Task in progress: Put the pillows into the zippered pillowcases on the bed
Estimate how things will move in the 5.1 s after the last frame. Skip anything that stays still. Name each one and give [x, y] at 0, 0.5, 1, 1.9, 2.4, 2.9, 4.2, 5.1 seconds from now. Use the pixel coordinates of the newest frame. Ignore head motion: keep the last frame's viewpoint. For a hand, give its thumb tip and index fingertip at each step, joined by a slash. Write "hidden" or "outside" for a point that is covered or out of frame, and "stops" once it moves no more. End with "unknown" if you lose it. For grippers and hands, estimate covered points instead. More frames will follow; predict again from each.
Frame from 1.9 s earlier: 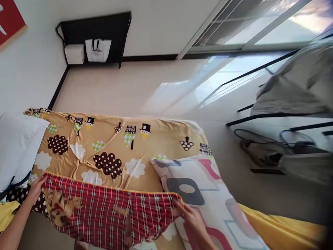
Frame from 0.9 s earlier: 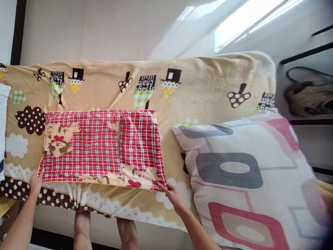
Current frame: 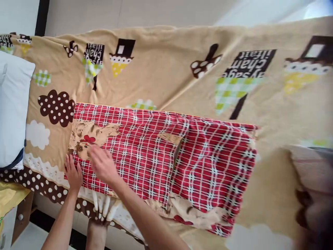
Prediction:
left hand: [80, 163]/[73, 154] [85, 165]/[78, 156] [81, 164]/[75, 155] [80, 163]/[72, 153] [89, 141]/[86, 129] [98, 117]/[92, 107] [272, 146]/[283, 132] [266, 142]/[279, 126]
right hand: [95, 159]/[91, 149] [79, 114]/[79, 101] [89, 172]/[87, 160] [107, 163]/[109, 151] [99, 149]/[98, 136] [133, 127]/[133, 111] [238, 145]/[252, 128] [180, 199]/[187, 185]

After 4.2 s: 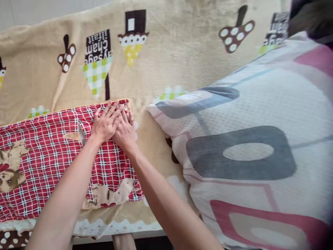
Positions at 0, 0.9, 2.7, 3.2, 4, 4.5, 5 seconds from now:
red plaid pillowcase: [60, 160] [60, 160] [60, 160] [60, 160] [43, 169] [28, 179] [31, 178]
white pillow with pink and gray squares: [255, 149] [255, 149] [186, 229] [178, 180] [147, 180] [147, 176] [148, 168]
left hand: [120, 119]/[124, 106] [119, 116]/[121, 102] [104, 221]/[97, 199] [96, 179]/[87, 160] unknown
right hand: [109, 124]/[110, 109] [91, 186]/[89, 172] [96, 235]/[86, 212] [96, 187]/[83, 166] [78, 191]/[62, 173] [58, 172]/[51, 162] unknown

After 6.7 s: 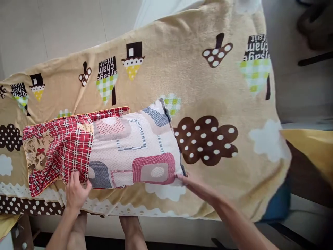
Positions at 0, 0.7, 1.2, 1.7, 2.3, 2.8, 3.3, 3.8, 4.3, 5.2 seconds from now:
red plaid pillowcase: [67, 149] [66, 150] [65, 152] [65, 154] [59, 158] [60, 156] [62, 153] [63, 155] [59, 154] [58, 154]
white pillow with pink and gray squares: [133, 148] [133, 149] [130, 151] [132, 153] [127, 153] [125, 151] [124, 150] [121, 155] [117, 159] hidden
left hand: [85, 178]/[81, 175] [87, 182]/[87, 185] unknown
right hand: [172, 170]/[164, 161] [148, 181]/[141, 180] [98, 176]/[96, 173] [100, 196]/[98, 196] [102, 132]/[107, 120] [89, 136]/[90, 137] [107, 182]/[95, 174] [86, 174]/[89, 177] [106, 144]/[104, 132] unknown

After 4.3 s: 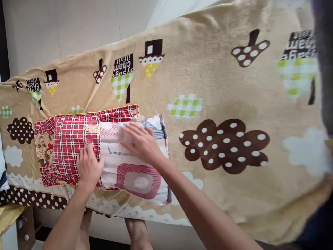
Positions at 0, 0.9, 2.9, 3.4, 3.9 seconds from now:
red plaid pillowcase: [72, 147] [70, 148] [77, 164] [69, 166] [69, 170]
white pillow with pink and gray squares: [130, 158] hidden [128, 179] [126, 183] hidden
left hand: [96, 155]/[93, 148] [94, 130]/[93, 131] [97, 203]/[97, 201] [92, 147]/[92, 145] [100, 145]/[101, 152]

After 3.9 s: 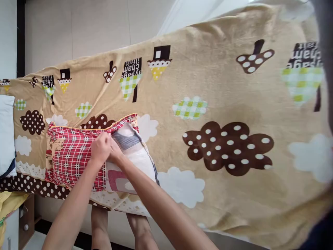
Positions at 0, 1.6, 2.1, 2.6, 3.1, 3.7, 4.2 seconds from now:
red plaid pillowcase: [78, 156] [72, 161] [71, 162] [70, 153] [71, 156] [57, 171] [68, 178]
white pillow with pink and gray squares: hidden [118, 160] [111, 163] [109, 165] [108, 167] [93, 161] [93, 164]
left hand: [107, 136]/[108, 142] [96, 183]/[95, 190] [94, 138]/[95, 141] [91, 163]/[91, 160] [90, 194]/[93, 193] [84, 188]/[83, 194] [68, 144]/[69, 146]

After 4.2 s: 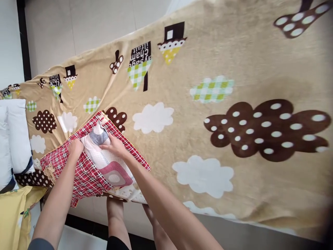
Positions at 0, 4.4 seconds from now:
red plaid pillowcase: [83, 174] [105, 211]
white pillow with pink and gray squares: [107, 158] outside
left hand: [80, 141]/[81, 143] outside/[94, 236]
right hand: [99, 146]/[102, 133] outside

